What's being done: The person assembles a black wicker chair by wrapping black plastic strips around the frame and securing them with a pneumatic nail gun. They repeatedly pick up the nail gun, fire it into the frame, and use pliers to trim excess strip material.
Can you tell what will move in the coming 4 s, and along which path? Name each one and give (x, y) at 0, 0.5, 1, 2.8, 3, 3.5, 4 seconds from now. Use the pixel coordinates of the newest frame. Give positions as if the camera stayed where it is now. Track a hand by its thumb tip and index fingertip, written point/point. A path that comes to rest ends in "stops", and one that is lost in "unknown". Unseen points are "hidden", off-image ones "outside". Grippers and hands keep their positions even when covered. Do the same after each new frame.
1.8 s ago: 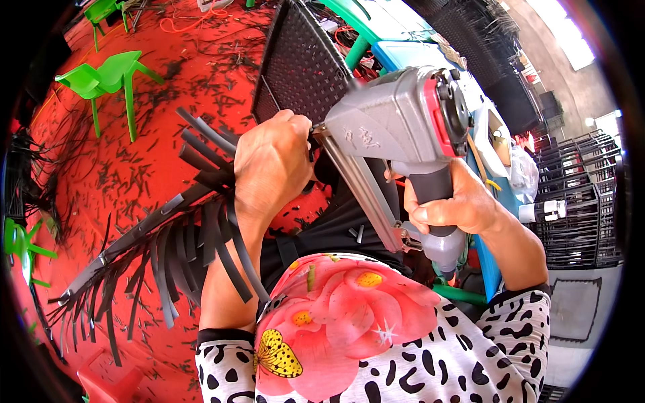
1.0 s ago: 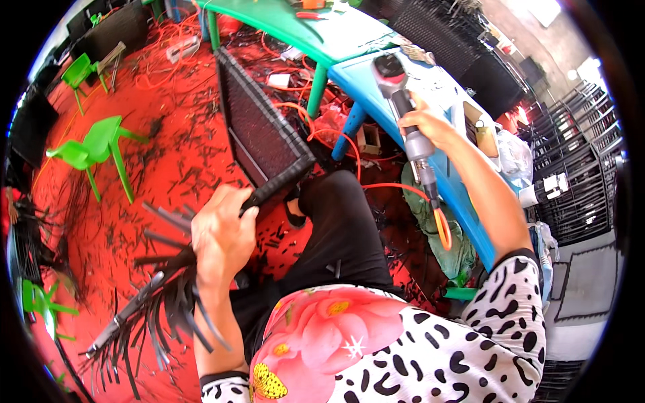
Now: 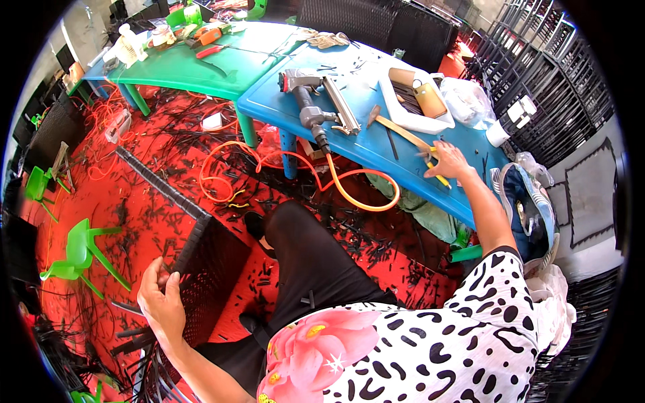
yellow-handled pliers: (433, 163) (295, 200) (191, 288) (425, 184) stops
black wicker chair frame: (197, 247) (189, 265) (181, 264) (175, 273) (177, 263) (181, 275) (195, 276)
left hand: (172, 276)/(160, 260) (185, 293)/(165, 266) (191, 299)/(173, 275) (173, 294)/(144, 274) (195, 286)/(186, 279) (207, 290)/(196, 286) (205, 293)/(192, 289)
right hand: (428, 174)/(437, 141) (327, 189)/(308, 159) (236, 256)/(213, 238) (202, 289)/(185, 276) (199, 284)/(199, 273) (192, 293)/(207, 294) (152, 265)/(163, 257)

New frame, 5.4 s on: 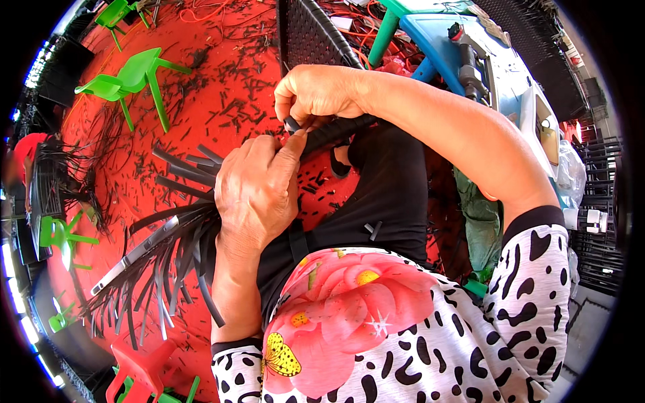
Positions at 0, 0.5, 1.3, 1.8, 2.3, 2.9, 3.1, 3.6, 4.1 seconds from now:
gray pneumatic nail gun: (473, 64) (473, 64) (473, 64) (473, 64) (473, 64) (472, 61) (469, 61) (500, 69) (394, 176)
black wicker chair frame: (314, 131) (312, 139) (305, 116) (305, 131) (316, 142) (338, 115) (330, 118) (304, 101) (293, 104)
left hand: (285, 165)/(297, 134) (286, 164)/(299, 136) (295, 165)/(294, 148) (302, 164)/(290, 151) (299, 169)/(295, 152) (291, 166)/(289, 146) (287, 166)/(284, 145) (281, 142)/(270, 86) (281, 147)/(273, 83)
right hand: (291, 126)/(280, 124) (306, 132)/(287, 137) (318, 153)/(314, 149) (296, 143)/(302, 130) (285, 150)/(300, 152) (468, 61)/(485, 65) (452, 58)/(472, 64) (495, 87)/(493, 72) (423, 263)/(403, 196)

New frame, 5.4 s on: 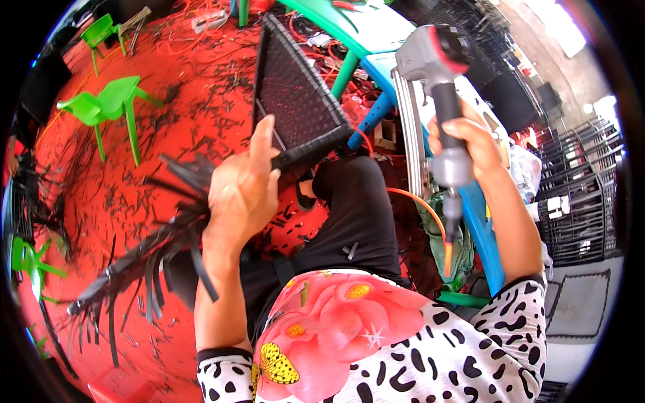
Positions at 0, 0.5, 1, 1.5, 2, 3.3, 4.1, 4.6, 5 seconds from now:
gray pneumatic nail gun: (435, 101) (421, 97) (427, 95) stops
yellow-handled pliers: (488, 198) (488, 198) (488, 198) (488, 198) (494, 195) (493, 191) (496, 209) stops
black wicker chair frame: (297, 141) (305, 138) (296, 148) (305, 151) (306, 143) (293, 144) (287, 137) (294, 143) (282, 155)
left hand: (268, 173)/(269, 118) (263, 180)/(259, 130) (259, 180)/(247, 122) (257, 174)/(253, 122) (271, 180)/(264, 130) (278, 158)/(251, 115) (258, 162)/(222, 114) (286, 188)/(280, 185) (286, 192)/(281, 181)
right hand: (443, 124)/(433, 103) (414, 103)/(424, 92) (359, 118)/(360, 98) (483, 205)/(504, 189) (486, 203)/(494, 187) (485, 185)/(498, 182) (290, 180)/(280, 154) (298, 158)/(316, 173) (274, 136)/(300, 144)

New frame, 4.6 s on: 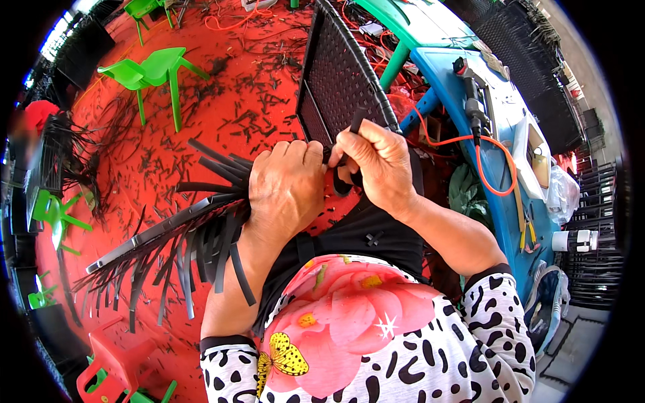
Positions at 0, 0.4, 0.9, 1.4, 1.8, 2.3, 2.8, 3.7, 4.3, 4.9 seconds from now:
black wicker chair frame: (333, 121) (319, 132) (335, 136) (337, 136) (336, 138) (333, 145) (334, 118) (334, 144) (352, 120) (350, 111)
left hand: (320, 166)/(314, 162) (320, 170)/(315, 158) (311, 162)/(319, 141) (309, 163)/(317, 142) (304, 170)/(320, 143) (303, 165)/(319, 141) (304, 165)/(314, 145) (314, 168)/(315, 148) (303, 157)/(305, 138) (304, 142)/(303, 125)
right hand: (335, 136)/(351, 153) (311, 110)/(337, 122) (294, 128)/(310, 124) (316, 120)/(301, 118) (307, 134)/(297, 133) (321, 145)/(308, 151) (329, 166)/(329, 160) (304, 147)/(317, 144) (466, 86)/(484, 88) (469, 93)/(480, 97)

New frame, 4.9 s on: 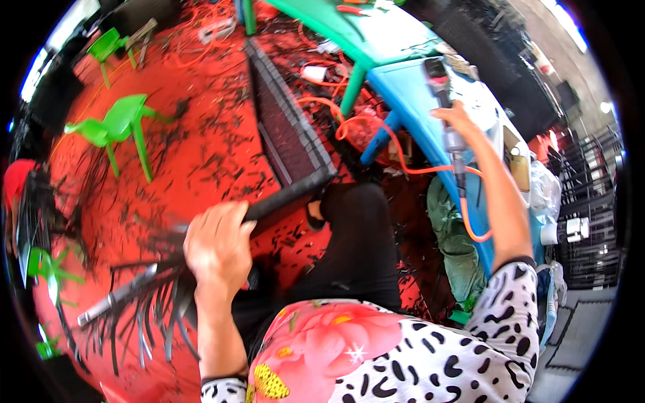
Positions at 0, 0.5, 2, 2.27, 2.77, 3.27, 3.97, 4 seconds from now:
gray pneumatic nail gun: (445, 109) (388, 206) (343, 248) (438, 158) (428, 112) stops
black wicker chair frame: (287, 181) (262, 193) (256, 197) (265, 196) (276, 197) (267, 182) stops
left hand: (245, 225)/(240, 209) (251, 225)/(244, 213) (252, 227)/(246, 212) (251, 229)/(246, 213) (243, 232)/(236, 210) (209, 210)/(210, 189) (215, 203)/(214, 183) (215, 203)/(214, 183)
right hand: (429, 111)/(441, 111) (391, 274)/(382, 235) (339, 332)/(331, 286) (442, 206)/(419, 174) (430, 120)/(436, 114) (443, 128)/(451, 118) (482, 201)/(486, 197) (483, 199)/(486, 194)

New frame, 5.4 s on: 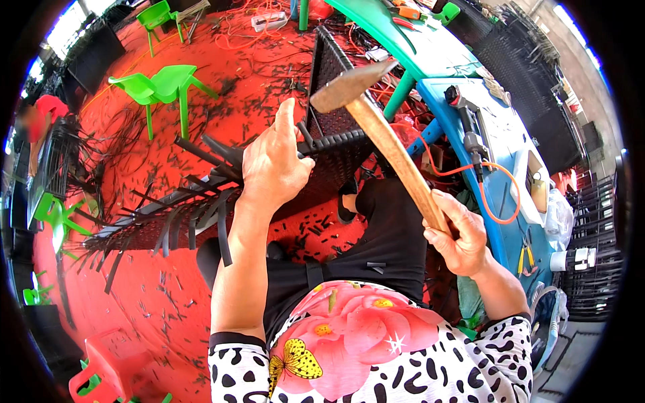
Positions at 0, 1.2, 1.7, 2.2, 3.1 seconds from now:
yellow-handled pliers: (526, 257) (524, 251) (550, 239) (375, 156) (486, 209)
wooden-handled hammer: (388, 146) (509, 192) stops
black wicker chair frame: (322, 151) (333, 154) (333, 152) (334, 151) (346, 160)
left hand: (301, 162)/(284, 102) (286, 154)/(270, 100) (295, 161)/(286, 106) (297, 175)/(297, 119) (297, 169)/(298, 123)
right hand: (427, 228)/(433, 190) (514, 240)/(527, 241) (548, 232)/(552, 230) (393, 176)/(394, 142) (473, 218)/(480, 196)

